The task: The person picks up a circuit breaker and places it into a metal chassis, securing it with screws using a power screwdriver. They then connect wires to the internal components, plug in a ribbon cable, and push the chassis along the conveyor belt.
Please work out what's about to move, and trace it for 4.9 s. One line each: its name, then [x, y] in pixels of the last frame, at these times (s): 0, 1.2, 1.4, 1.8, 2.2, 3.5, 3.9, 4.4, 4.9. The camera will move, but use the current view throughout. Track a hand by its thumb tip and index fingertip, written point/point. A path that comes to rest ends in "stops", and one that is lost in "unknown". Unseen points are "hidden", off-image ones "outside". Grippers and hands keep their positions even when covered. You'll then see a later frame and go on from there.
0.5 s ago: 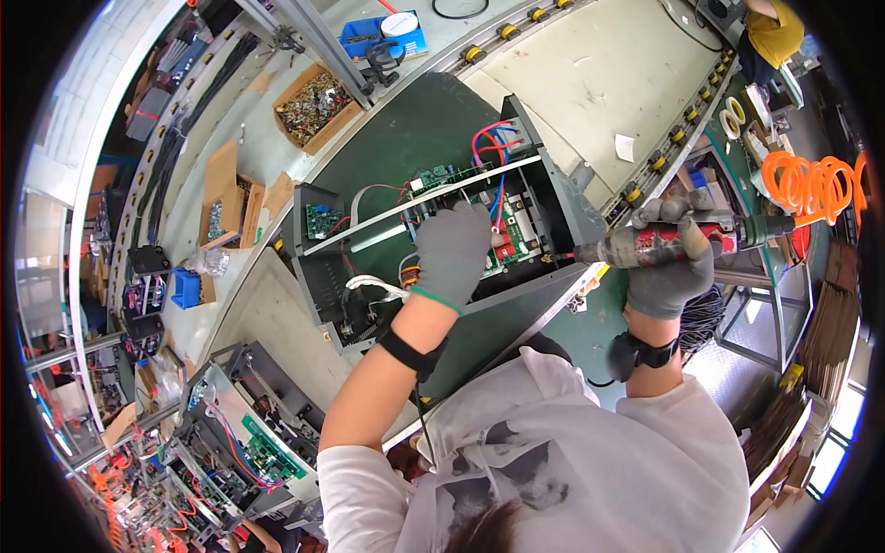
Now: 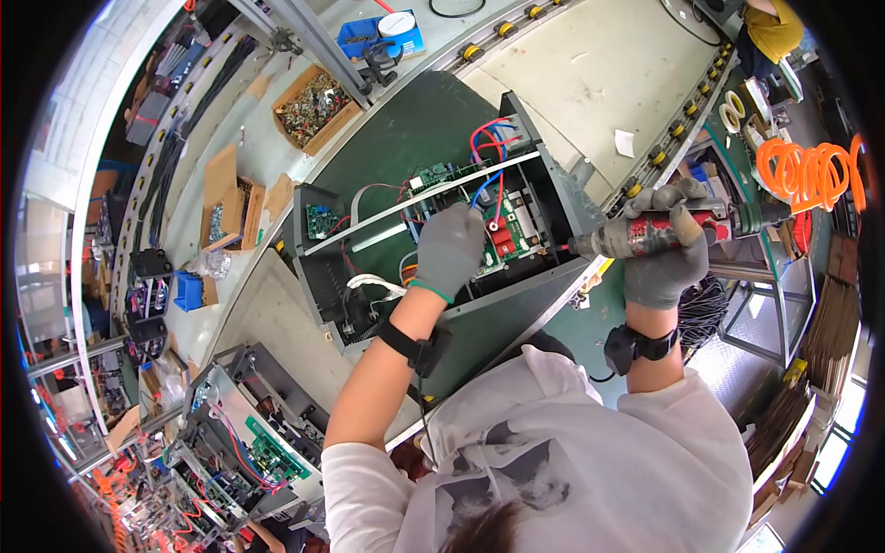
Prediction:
red pneumatic screwdriver: [658, 232] [550, 200] [540, 196] [539, 206] [527, 206] [507, 218] [584, 235] [587, 258] [612, 252]
left hand: [473, 227]/[469, 221] [471, 216]/[462, 224] [473, 212]/[464, 221] [470, 210]/[458, 220] [459, 232]/[469, 210] [450, 233]/[449, 211] [460, 275]/[471, 260] [468, 260]/[494, 269] [484, 261]/[507, 268]
right hand: [682, 216]/[684, 180] [497, 212]/[511, 166] [490, 207]/[498, 164] [486, 216]/[491, 177] [481, 217]/[481, 188] [462, 222]/[454, 189] [597, 223]/[605, 163] [612, 249]/[621, 193] [635, 241]/[643, 190]

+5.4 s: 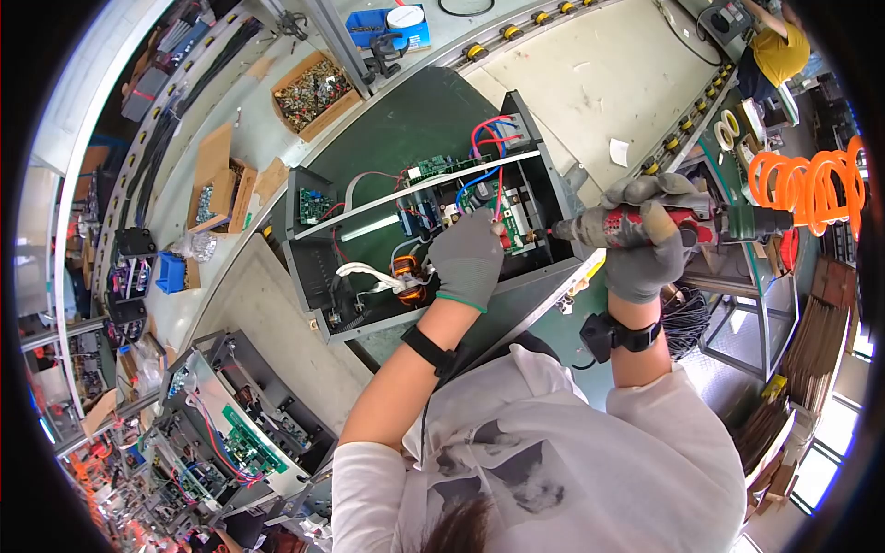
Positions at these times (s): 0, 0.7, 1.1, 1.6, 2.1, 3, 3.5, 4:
red pneumatic screwdriver: [647, 225] [607, 180] [603, 171] [590, 189] [582, 187] [558, 181] [557, 89] [545, 98]
left hand: [503, 228]/[488, 222] [513, 214]/[499, 207] [513, 216]/[498, 207] [506, 228]/[495, 209] [507, 234]/[500, 205] [508, 234]/[498, 207] [304, 276]/[284, 271] [296, 257]/[296, 262]
right hand: [654, 215]/[667, 179] [586, 162]/[601, 143] [585, 147]/[601, 133] [555, 173]/[573, 156] [545, 174]/[562, 152] [515, 187]/[522, 162] [530, 100]/[543, 94] [527, 120]/[531, 96]

